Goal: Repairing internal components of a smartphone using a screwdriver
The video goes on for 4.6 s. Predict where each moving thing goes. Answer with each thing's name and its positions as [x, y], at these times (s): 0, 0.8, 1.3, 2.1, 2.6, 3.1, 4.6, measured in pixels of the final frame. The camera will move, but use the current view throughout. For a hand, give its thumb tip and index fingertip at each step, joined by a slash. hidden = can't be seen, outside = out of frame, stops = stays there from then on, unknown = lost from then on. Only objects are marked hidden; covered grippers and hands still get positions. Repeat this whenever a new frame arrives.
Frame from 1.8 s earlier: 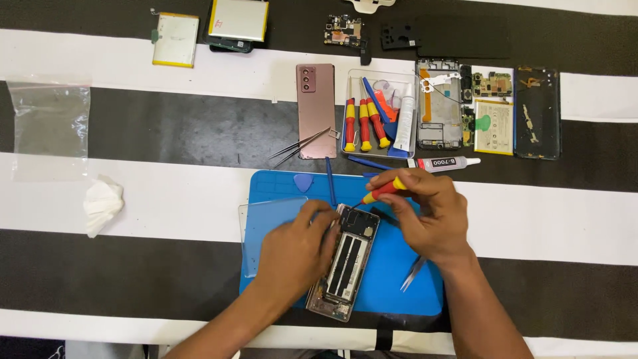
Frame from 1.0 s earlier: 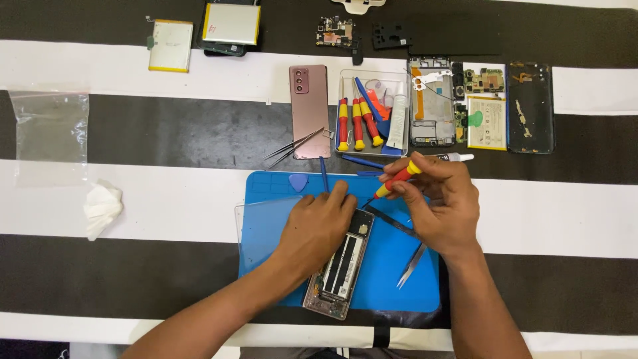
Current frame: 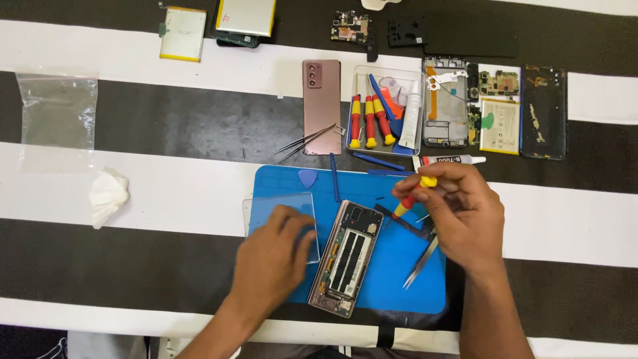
red and yellow screwdriver: [409, 200] [386, 212] [375, 218] [385, 203] [394, 203] [412, 243] [434, 239]
opened rose-gold smartphone: [346, 259] [349, 260] [349, 259] [349, 258] [351, 258] [347, 269] [337, 269]
left hand: [316, 235]/[312, 222] [348, 252]/[336, 221] [345, 250]/[335, 222] [346, 247]/[336, 222] [387, 289]/[332, 231] [345, 297]/[347, 240] [345, 292]/[345, 249]
right hand: [417, 191]/[422, 176] [368, 229]/[366, 214] [365, 228]/[365, 213] [387, 214]/[364, 189] [385, 210]/[373, 194] [396, 278]/[383, 225] [425, 250]/[451, 219]

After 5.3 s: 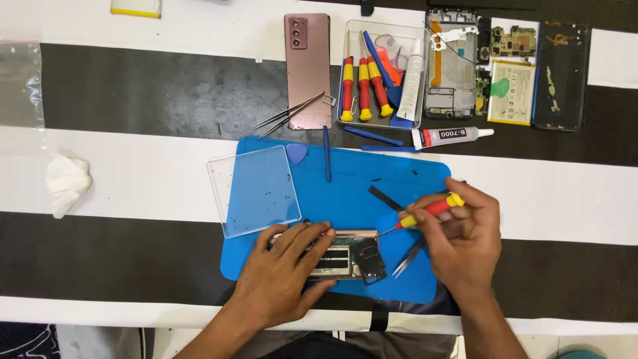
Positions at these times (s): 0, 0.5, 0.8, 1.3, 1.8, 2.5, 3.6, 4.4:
red and yellow screwdriver: [427, 212] [451, 203] [451, 205] [444, 206] [442, 209] stops
black phone speaker module: [368, 261] [364, 256] [360, 265] [351, 267] [360, 266] [356, 262] [364, 257] [364, 258]
left hand: [335, 281]/[333, 232] [352, 281]/[367, 266] [351, 288]/[359, 279] [336, 297]/[347, 285] [351, 299]/[356, 294] [344, 287]/[350, 283] [360, 281]/[359, 232] [362, 279]/[360, 235]
right hand: [418, 214]/[448, 184] [453, 198]/[481, 179] [451, 201]/[478, 180] [442, 202]/[468, 180] [440, 205]/[467, 181] [437, 206]/[464, 181] stops

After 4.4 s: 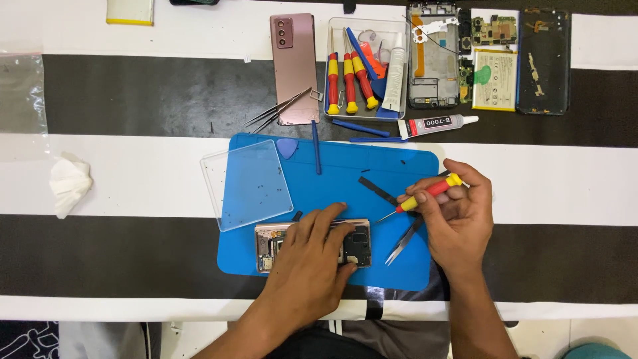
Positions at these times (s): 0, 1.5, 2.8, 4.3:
red and yellow screwdriver: [425, 195] [427, 194] [411, 193] [411, 193]
left hand: [355, 267]/[351, 224] [344, 251]/[335, 240] [346, 231]/[348, 222] [347, 227]/[368, 225]
right hand: [420, 192]/[444, 166] [419, 193]/[445, 164] [411, 186]/[431, 157] [411, 187]/[430, 157]

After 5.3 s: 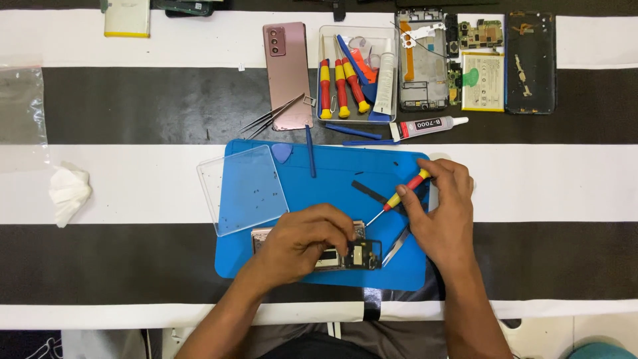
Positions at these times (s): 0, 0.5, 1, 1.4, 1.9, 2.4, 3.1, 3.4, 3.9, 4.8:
red and yellow screwdriver: [402, 193] [398, 191] [398, 191] [398, 191] [397, 186] [401, 191] [391, 217] [390, 218] [379, 228] [376, 233]
black phone speaker module: [364, 254] [349, 237] [351, 244] [323, 263] [311, 211] [299, 198] stops
left hand: [342, 234]/[346, 255] [334, 222]/[346, 230] [344, 232]/[351, 224] [324, 254]/[332, 246] [316, 194]/[324, 186] [344, 241]/[351, 220] [341, 235]/[354, 218] [342, 234]/[354, 217] [342, 233]/[354, 217] [333, 230]/[346, 218]
right hand: [402, 188]/[420, 161] [408, 189]/[427, 163] [368, 263]/[373, 240] [373, 274]/[375, 260] [381, 186]/[420, 159] [403, 204]/[428, 155] [386, 221]/[424, 194] [386, 221]/[421, 194] [378, 235]/[391, 212] [382, 239]/[376, 230]

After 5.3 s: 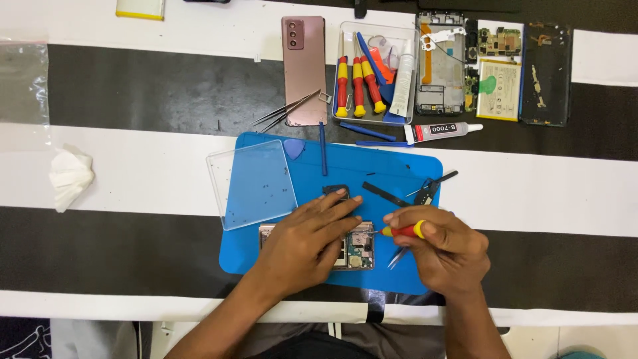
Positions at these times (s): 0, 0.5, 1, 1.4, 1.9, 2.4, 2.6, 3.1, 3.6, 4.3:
red and yellow screwdriver: [402, 230] [397, 235] [398, 236] [398, 233] [396, 233] [394, 234] [395, 233] [397, 233] [403, 230] [412, 222]
left hand: [341, 235]/[361, 218] [377, 224]/[402, 218] [391, 247]/[387, 219] [386, 237]/[398, 228] [393, 252]/[396, 218] [390, 232]/[392, 232] [389, 235]/[395, 225] [394, 250]/[395, 225] [386, 237]/[393, 227] [373, 222]/[388, 211]
right hand: [402, 233]/[423, 222] [390, 246]/[400, 233] [398, 243]/[396, 234] [397, 243]/[400, 231] [392, 242]/[401, 227] [391, 243]/[400, 232] [392, 244]/[402, 230] [387, 245]/[402, 229] [403, 238]/[426, 217] [413, 224]/[444, 206]

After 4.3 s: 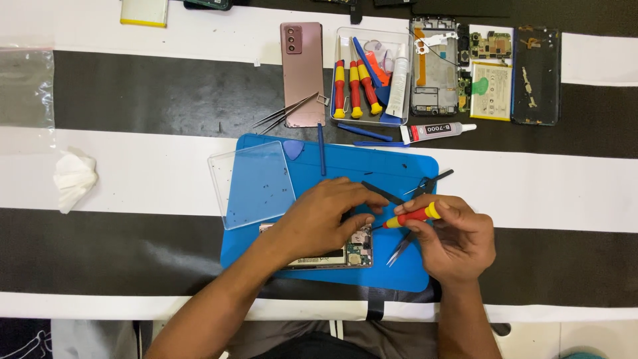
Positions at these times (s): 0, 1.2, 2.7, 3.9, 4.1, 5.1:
red and yellow screwdriver: [409, 216] [389, 226] [388, 231] [385, 229] [389, 230] [395, 232]
left hand: [372, 219]/[385, 208] [364, 203]/[377, 192] [361, 200]/[375, 191] [355, 192]/[372, 183] [351, 185]/[365, 175] [359, 256]/[356, 211]
right hand: [410, 220]/[439, 201] [383, 240]/[394, 223] [389, 237]/[387, 234] [382, 239]/[387, 233] [390, 233]/[384, 234] [407, 239]/[406, 226]

